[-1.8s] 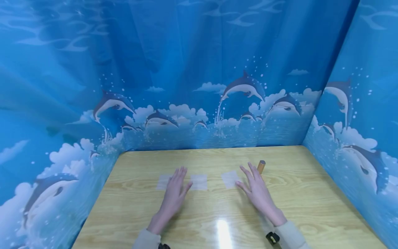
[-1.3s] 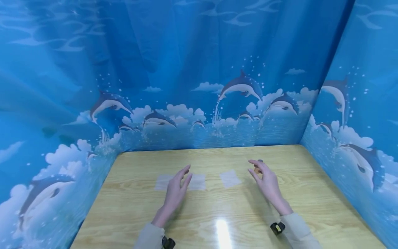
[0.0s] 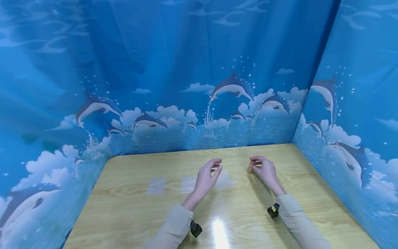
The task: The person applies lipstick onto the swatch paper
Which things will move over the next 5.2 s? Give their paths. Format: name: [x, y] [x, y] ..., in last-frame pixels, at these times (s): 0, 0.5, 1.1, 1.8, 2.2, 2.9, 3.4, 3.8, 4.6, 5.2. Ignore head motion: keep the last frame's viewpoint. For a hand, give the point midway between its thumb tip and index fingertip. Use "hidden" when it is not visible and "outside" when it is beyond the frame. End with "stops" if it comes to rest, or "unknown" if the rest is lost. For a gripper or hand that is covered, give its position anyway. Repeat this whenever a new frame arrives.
rose-gold lipstick tube: [250, 170] [250, 170] [252, 171] [249, 170] [246, 172] [241, 173] [236, 173] [230, 174] [218, 178] [209, 181]
rose-gold lipstick cap: [252, 163] [254, 163] [256, 165] [255, 166] [254, 167] [253, 168] [250, 170] [246, 173] [235, 177] [227, 181]
left hand: [221, 163] [234, 165] [242, 167] [247, 170] [250, 173] [247, 172] [242, 173] [237, 173] [225, 177] [217, 180]
right hand: [251, 162] [252, 162] [255, 163] [255, 165] [254, 166] [252, 167] [246, 171] [241, 173] [229, 177] [221, 181]

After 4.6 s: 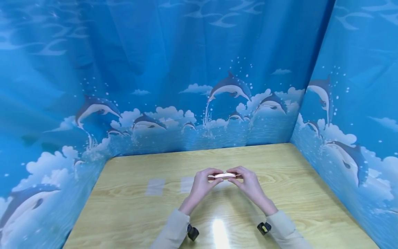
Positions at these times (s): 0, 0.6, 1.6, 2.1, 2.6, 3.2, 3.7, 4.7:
rose-gold lipstick tube: [216, 177] [208, 180] [201, 187] [200, 186] [198, 185] [198, 186] [192, 180] [193, 183]
rose-gold lipstick cap: [233, 176] [225, 180] [217, 186] [215, 184] [214, 184] [215, 184] [223, 178] [222, 179]
left hand: [223, 176] [215, 180] [206, 187] [206, 187] [205, 186] [205, 187] [196, 181] [196, 183]
right hand: [228, 176] [219, 180] [211, 187] [208, 186] [208, 185] [208, 186] [217, 180] [216, 180]

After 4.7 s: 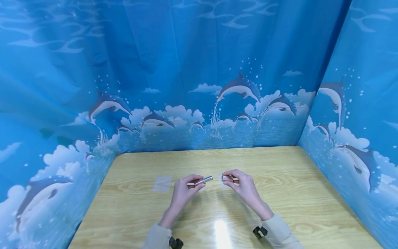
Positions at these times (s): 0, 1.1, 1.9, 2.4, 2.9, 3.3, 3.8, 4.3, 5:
rose-gold lipstick cap: [229, 178] [237, 176] [254, 170] [255, 169] [255, 173] stops
right hand: [223, 179] [232, 175] [250, 170] [253, 170] [253, 174] [253, 174] [255, 168] [249, 165] [225, 174]

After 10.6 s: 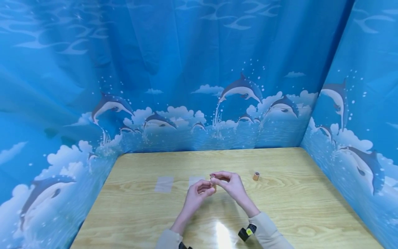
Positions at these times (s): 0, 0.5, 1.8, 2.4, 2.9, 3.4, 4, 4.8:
rose-gold lipstick tube: [213, 185] [214, 185] [213, 183] [213, 180] [212, 179] [199, 174] [186, 173] [161, 175]
left hand: [213, 187] [213, 185] [213, 184] [213, 181] [211, 180] [200, 174] [186, 172] [159, 174]
right hand: [211, 177] [211, 177] [212, 177] [212, 175] [212, 174] [214, 172] [207, 176] [184, 187]

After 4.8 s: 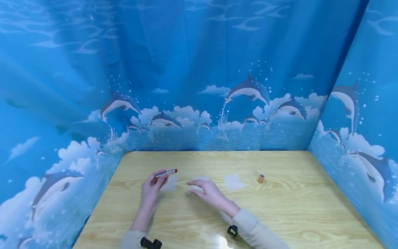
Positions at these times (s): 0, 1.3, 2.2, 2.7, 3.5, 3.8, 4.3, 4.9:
rose-gold lipstick tube: [165, 174] [153, 171] [160, 172] [167, 175] stops
left hand: [164, 173] [151, 169] [161, 169] [168, 171] [171, 174] stops
right hand: [188, 187] [172, 198] stops

